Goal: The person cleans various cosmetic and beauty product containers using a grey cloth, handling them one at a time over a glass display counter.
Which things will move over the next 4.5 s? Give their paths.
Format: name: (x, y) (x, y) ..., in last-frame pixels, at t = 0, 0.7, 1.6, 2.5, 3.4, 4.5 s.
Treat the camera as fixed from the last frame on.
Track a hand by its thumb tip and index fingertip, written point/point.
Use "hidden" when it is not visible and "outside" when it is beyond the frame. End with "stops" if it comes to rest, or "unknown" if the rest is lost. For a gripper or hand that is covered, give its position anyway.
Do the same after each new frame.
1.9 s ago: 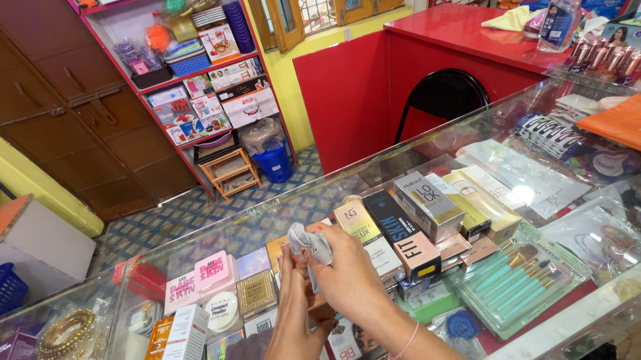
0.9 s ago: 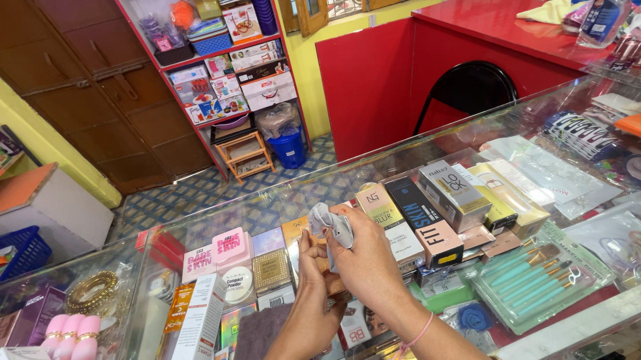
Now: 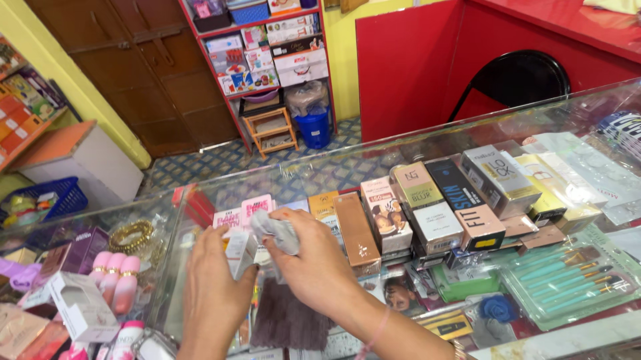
grey cloth: (274, 232) (241, 254) (262, 250) (269, 241) (289, 223) (254, 269)
orange and white vitamin C box: (238, 252) (218, 281) (236, 271) (240, 248) (246, 275) (198, 240)
left hand: (253, 267)/(222, 228) (232, 291)/(207, 269) (257, 278)/(217, 231) (249, 238)/(228, 213) (208, 221)/(233, 214) (161, 228)/(174, 217)
right hand: (266, 239)/(271, 219) (229, 265)/(238, 240) (263, 253)/(267, 238) (266, 243)/(264, 229) (299, 213)/(283, 208) (249, 247)/(263, 237)

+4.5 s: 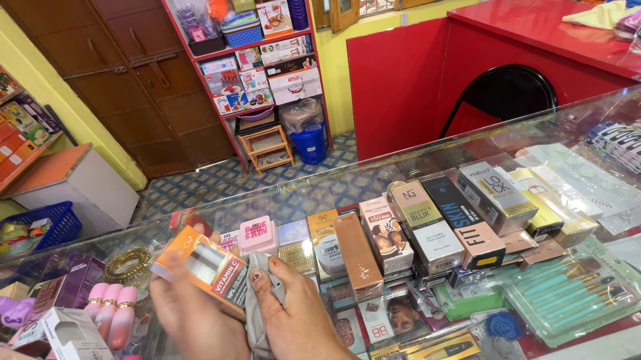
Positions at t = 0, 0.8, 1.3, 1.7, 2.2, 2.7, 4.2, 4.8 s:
grey cloth: (260, 295) (276, 235) (278, 267) (288, 252) (304, 236) (319, 231) (358, 225) (330, 225)
orange and white vitamin C box: (205, 270) (273, 285) (239, 248) (230, 250) (249, 249) (247, 240) (328, 262) (330, 253)
left hand: (168, 257)/(179, 245) (235, 244)/(259, 229) (202, 234)/(236, 216) (195, 251)/(180, 238) (251, 248)/(179, 251) (244, 233)/(192, 229) (323, 257)/(303, 237) (306, 244)/(295, 220)
right hand: (255, 273)/(268, 261) (269, 238)/(260, 221) (269, 265)/(266, 258) (290, 258)/(287, 241) (304, 239)/(307, 240) (320, 228)/(320, 214) (370, 229)/(357, 207) (340, 226)/(329, 206)

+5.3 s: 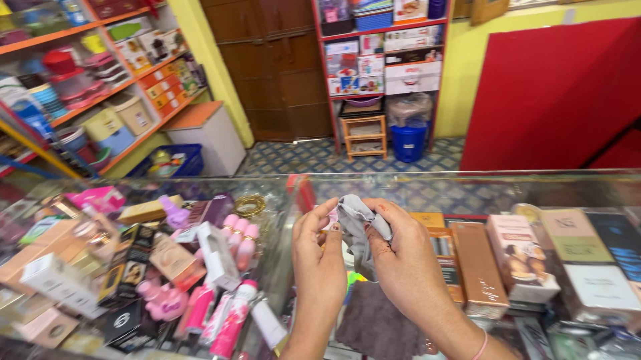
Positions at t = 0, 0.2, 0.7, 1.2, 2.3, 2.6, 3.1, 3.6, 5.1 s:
grey cloth: (359, 228) (305, 230) (124, 227) (14, 223) (1, 238) (4, 229) outside (51, 192) (312, 220)
white shimmer fixer box: (62, 285) (62, 285) (62, 285) (62, 285) (40, 270) (37, 262) (8, 257) (47, 231) (279, 215)
left hand: (335, 228)/(336, 202) (283, 232)/(280, 204) (105, 241)/(93, 214) outside (47, 277)/(33, 248) (45, 271)/(28, 243) (12, 260)/outside (41, 218)/(17, 178) (238, 182)/(249, 167)
right hand: (369, 226)/(359, 204) (316, 227)/(306, 206) (141, 236)/(121, 214) (35, 234)/(15, 213) (19, 244)/(2, 224) (22, 240)/(7, 218) (20, 236)/outside (65, 204)/(48, 184) (309, 253)/(317, 209)

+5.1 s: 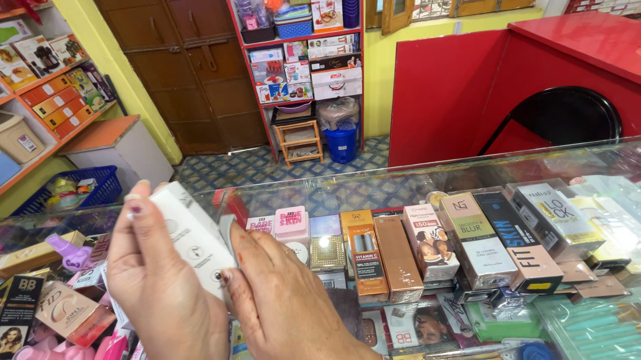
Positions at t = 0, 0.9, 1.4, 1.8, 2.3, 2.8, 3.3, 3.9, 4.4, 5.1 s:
grey cloth: (228, 238) (290, 230) (275, 202) (294, 216) (328, 207) (245, 268) (261, 288) (270, 251) (288, 224) (292, 250)
white shimmer fixer box: (192, 238) (247, 247) (261, 223) (310, 312) (302, 283) (206, 230) (196, 231) (228, 237) (288, 293) (255, 212)
left hand: (134, 209)/(150, 190) (224, 223)/(242, 209) (260, 240)/(261, 222) (276, 241)/(306, 231) (258, 244)/(298, 247) (221, 205)/(225, 192) (174, 214)/(187, 201) (203, 224)/(236, 206) (263, 226)/(288, 218) (217, 195)/(234, 188)
right hand: (227, 274)/(234, 225) (305, 216)/(292, 186) (277, 249)/(274, 202) (274, 225)/(289, 203) (355, 168)/(339, 178) (234, 277)/(250, 223) (272, 242)/(253, 252) (284, 233)/(283, 212) (298, 209)/(300, 181) (296, 264)/(303, 237)

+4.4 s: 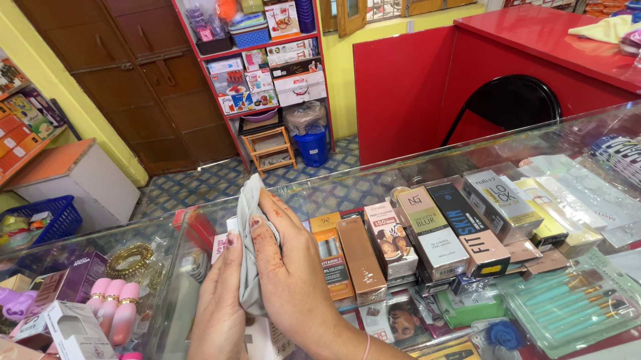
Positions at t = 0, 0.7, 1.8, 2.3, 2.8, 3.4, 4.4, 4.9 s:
grey cloth: (251, 240) (263, 264) (391, 257) (387, 259) (383, 259) (383, 261) (331, 266) (227, 267)
white shimmer fixer box: (258, 310) (216, 233) (355, 242) (361, 238) stops
left hand: (229, 244)/(256, 232) (178, 217)/(197, 207) (357, 236)/(331, 214) (361, 236)/(340, 214) (360, 242)/(351, 223) (364, 241)/(356, 225) (301, 236)/(307, 222) (230, 283)/(221, 263)
right hand: (259, 224)/(261, 194) (268, 278)/(274, 249) (402, 239)/(387, 221) (400, 251)/(387, 243) (398, 254)/(383, 234) (398, 253)/(386, 243) (333, 241)/(321, 224) (226, 257)/(224, 235)

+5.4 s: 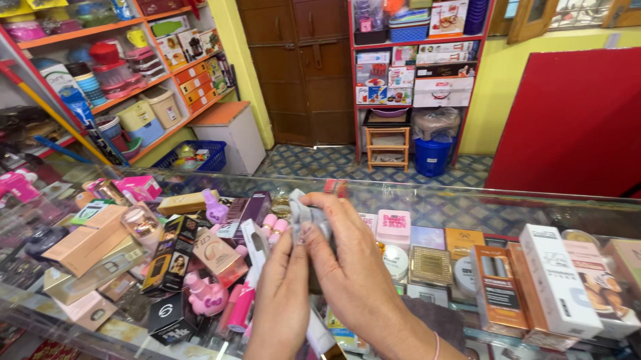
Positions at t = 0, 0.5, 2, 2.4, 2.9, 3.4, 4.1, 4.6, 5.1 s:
grey cloth: (304, 218) (210, 236) (70, 231) (71, 230) (66, 231) (49, 203) (358, 163) (488, 181) (451, 224)
peach box with black end: (86, 240) (86, 240) (76, 231) (80, 224) (66, 224) (16, 202) (310, 180) (439, 248) (470, 313)
left hand: (301, 244)/(308, 225) (206, 227)/(221, 220) (84, 253)/(57, 223) (88, 249)/(43, 226) (69, 241)/(32, 231) (21, 226)/outside (322, 180)/(297, 133) (448, 247)/(428, 181) (466, 286)/(428, 184)
right hand: (311, 232)/(310, 203) (212, 281)/(197, 193) (83, 258)/(58, 205) (85, 258)/(57, 206) (82, 261)/(54, 202) (55, 239)/(49, 167) (353, 197)/(359, 135) (486, 198)/(495, 150) (448, 244)/(455, 206)

